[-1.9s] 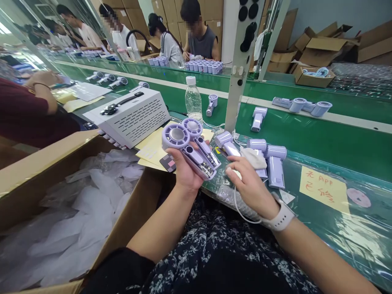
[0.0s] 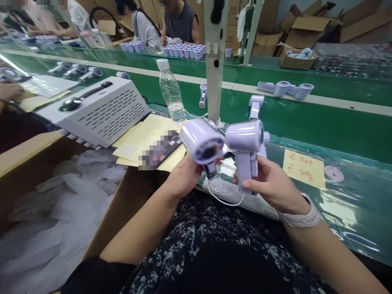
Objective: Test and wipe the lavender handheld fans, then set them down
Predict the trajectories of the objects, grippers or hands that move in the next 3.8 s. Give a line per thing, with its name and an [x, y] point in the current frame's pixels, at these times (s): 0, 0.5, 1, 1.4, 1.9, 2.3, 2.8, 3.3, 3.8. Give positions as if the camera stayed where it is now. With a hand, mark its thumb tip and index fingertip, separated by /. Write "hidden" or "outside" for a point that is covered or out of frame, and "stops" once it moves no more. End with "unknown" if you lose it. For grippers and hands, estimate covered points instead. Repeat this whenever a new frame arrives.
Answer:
lavender handheld fan: [204, 149] [216, 155] [215, 159] [213, 157] [216, 158] [212, 159] [214, 160] [230, 168] [225, 171]
lavender handheld fan: [246, 151] [263, 160] [252, 160] [254, 163] [255, 161] [253, 163] [257, 159] [259, 171] [262, 173]
left hand: [197, 155]/[210, 151] [232, 179]/[228, 156] [228, 180]/[225, 159] [224, 171]/[222, 155] [227, 172]/[225, 159] [223, 172]/[223, 159] [221, 164]/[217, 156] [225, 171]/[223, 162] [238, 185]/[232, 166]
right hand: [238, 181]/[236, 160] [257, 175]/[250, 161] [249, 173]/[241, 164] [253, 169]/[244, 167] [256, 166]/[243, 169] [253, 168]/[242, 170] [255, 174]/[245, 167] [269, 165]/[248, 166] [265, 162]/[254, 173]

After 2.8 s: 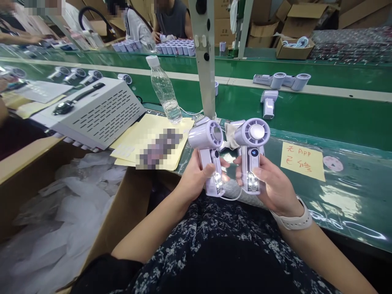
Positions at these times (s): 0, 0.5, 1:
lavender handheld fan: [209, 155] [224, 162] [219, 165]
lavender handheld fan: [252, 152] [254, 164] [257, 165]
left hand: [215, 159]/[213, 151] [219, 165]/[218, 156] [232, 179]/[228, 160]
right hand: [250, 167]/[241, 161] [264, 157]/[243, 159] [260, 155]/[249, 166]

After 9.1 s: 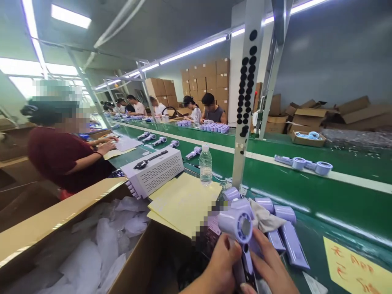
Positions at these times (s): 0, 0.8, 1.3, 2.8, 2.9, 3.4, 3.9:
lavender handheld fan: [239, 237] [204, 221] [212, 218] [210, 221] [211, 221] [203, 218] [211, 232]
lavender handheld fan: [246, 214] [219, 210] [227, 209] [225, 214] [225, 213] [218, 210] [225, 218]
white charging cable: hidden outside outside outside [279, 287] [278, 286] outside
left hand: [234, 242]/[244, 229] [189, 217]/[213, 217] [195, 209]/[220, 219] [193, 212]/[221, 225] [195, 215]/[222, 226] [186, 211]/[214, 224] [194, 230]/[224, 236]
right hand: [251, 268]/[242, 259] [232, 245]/[230, 244] [228, 261]/[234, 280] [227, 264]/[233, 290] [228, 262]/[231, 287] [230, 265]/[229, 282] [239, 254]/[242, 281]

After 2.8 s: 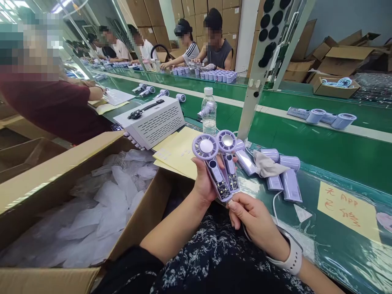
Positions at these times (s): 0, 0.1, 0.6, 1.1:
lavender handheld fan: [212, 165] [213, 165] [204, 163] [213, 174]
lavender handheld fan: [228, 158] [229, 158] [221, 155] [229, 161]
white charging cable: [248, 235] [274, 214] [274, 214] [248, 236]
left hand: [193, 156]/[223, 169] [195, 158]/[224, 170] [185, 154]/[216, 168] [194, 171]/[226, 178]
right hand: [227, 198]/[230, 214] [229, 197]/[230, 212] [230, 199]/[228, 210] [238, 191]/[239, 209]

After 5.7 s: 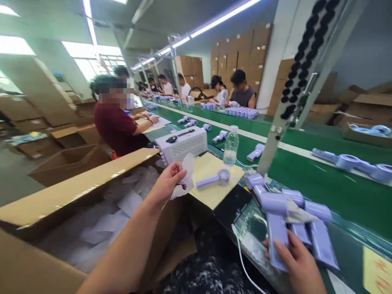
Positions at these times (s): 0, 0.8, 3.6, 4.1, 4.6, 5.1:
lavender handheld fan: [214, 179] [214, 179] [220, 180] [254, 198] [214, 186] [236, 194]
lavender handheld fan: hidden hidden [281, 162] [285, 189] [225, 181] [250, 189]
white charging cable: [245, 270] [245, 270] [245, 270] [245, 270] [261, 280] [300, 264]
translucent plastic sleeve: [185, 174] [199, 207] hidden hidden hidden hidden
left hand: [191, 171]/[182, 175] [239, 209]/[231, 216] [217, 190]/[214, 183] [246, 191]/[256, 197] [203, 181]/[220, 184] [221, 185]/[244, 199]

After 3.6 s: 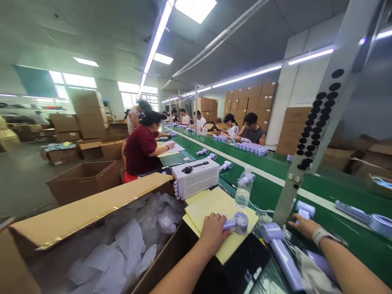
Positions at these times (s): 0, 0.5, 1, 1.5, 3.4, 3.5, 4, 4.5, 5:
lavender handheld fan: [235, 223] [282, 259] [237, 234] [263, 250] [285, 282] [287, 281] [294, 276] [287, 273] [301, 286]
lavender handheld fan: [304, 212] [318, 252] [247, 229] [276, 246] hidden outside outside outside outside
left hand: [231, 235]/[227, 225] [271, 247]/[282, 257] [225, 225]/[239, 231] [244, 234]/[269, 257] outside/[293, 286] outside/[289, 285] outside/[295, 276] [296, 293]/[287, 270] outside/[299, 290]
right hand: [287, 209]/[294, 217] outside/[312, 276] outside outside unknown

